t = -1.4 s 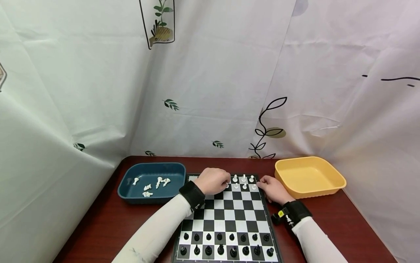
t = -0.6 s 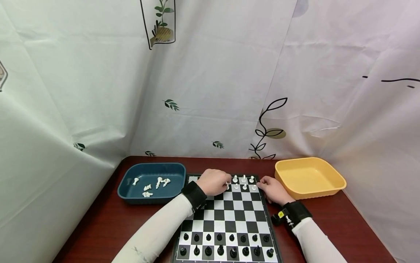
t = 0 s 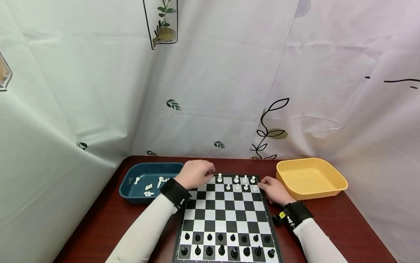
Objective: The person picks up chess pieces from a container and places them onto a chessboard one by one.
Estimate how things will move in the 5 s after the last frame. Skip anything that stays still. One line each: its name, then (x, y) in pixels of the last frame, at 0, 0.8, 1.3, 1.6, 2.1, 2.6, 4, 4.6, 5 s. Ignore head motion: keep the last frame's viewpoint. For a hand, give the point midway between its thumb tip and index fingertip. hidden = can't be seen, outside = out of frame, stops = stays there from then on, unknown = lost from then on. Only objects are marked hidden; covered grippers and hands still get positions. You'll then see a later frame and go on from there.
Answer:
tall white chess piece: (160, 182) (160, 182) (160, 182) (160, 182) (160, 182) (160, 182) hidden hidden (160, 168)
left hand: (214, 175) (169, 167) (152, 174) (150, 179) (144, 185) (155, 187) (157, 181) (157, 176) (159, 169)

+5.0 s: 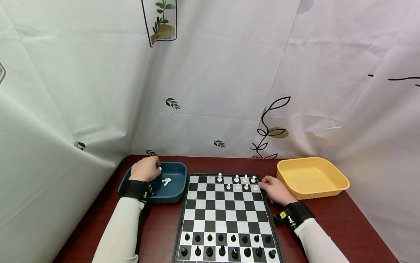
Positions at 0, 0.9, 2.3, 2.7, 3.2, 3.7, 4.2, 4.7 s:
tall white chess piece: (159, 168) (171, 162) (204, 166) (211, 166) (216, 170) (224, 169) (228, 174) (229, 178)
left hand: (158, 169) (172, 164) (207, 169) (214, 169) (218, 172) (225, 172) (228, 177) (229, 180)

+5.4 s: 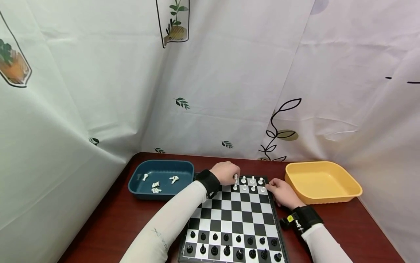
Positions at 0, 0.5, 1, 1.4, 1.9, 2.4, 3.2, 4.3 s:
left hand: (237, 181) (240, 175) (226, 161) (203, 156) (183, 160) (176, 167) (176, 177) (173, 182)

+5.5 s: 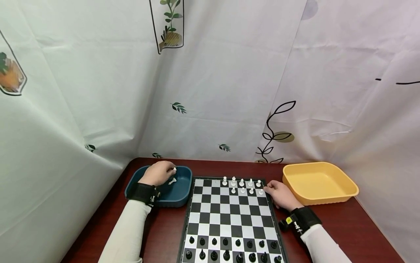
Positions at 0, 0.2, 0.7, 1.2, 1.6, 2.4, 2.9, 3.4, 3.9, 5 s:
white chess pawn: (174, 169) (176, 168) (180, 167) (187, 165) (198, 167) (218, 176) (221, 183) (225, 189) hidden (225, 190)
left hand: (176, 172) (177, 170) (180, 170) (186, 168) (199, 170) (223, 181) (226, 187) (227, 190) (227, 190) (227, 180)

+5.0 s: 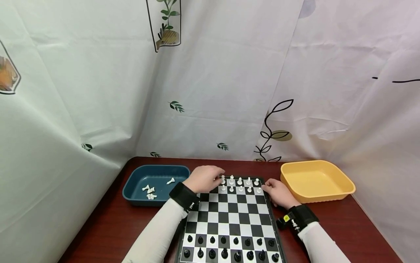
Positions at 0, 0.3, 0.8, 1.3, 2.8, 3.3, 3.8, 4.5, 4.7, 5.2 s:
white chess bishop: (171, 180) (171, 180) (171, 180) (171, 180) (172, 182) (173, 181) (174, 178) (177, 172) (180, 169) (192, 170)
left hand: (225, 178) (214, 167) (194, 159) (178, 161) (171, 186) (170, 185) (171, 182) (176, 174) (179, 171) (193, 170)

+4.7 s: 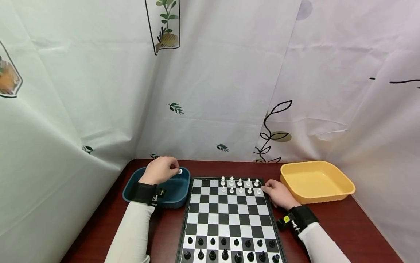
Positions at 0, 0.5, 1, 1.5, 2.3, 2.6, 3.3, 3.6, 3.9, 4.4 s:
white chess bishop: (180, 171) (192, 171) (203, 175) (212, 178) (214, 182) stops
left hand: (179, 172) (193, 172) (205, 175) (213, 177) (215, 181) (216, 181) (214, 181) (210, 177) (203, 173) (184, 168)

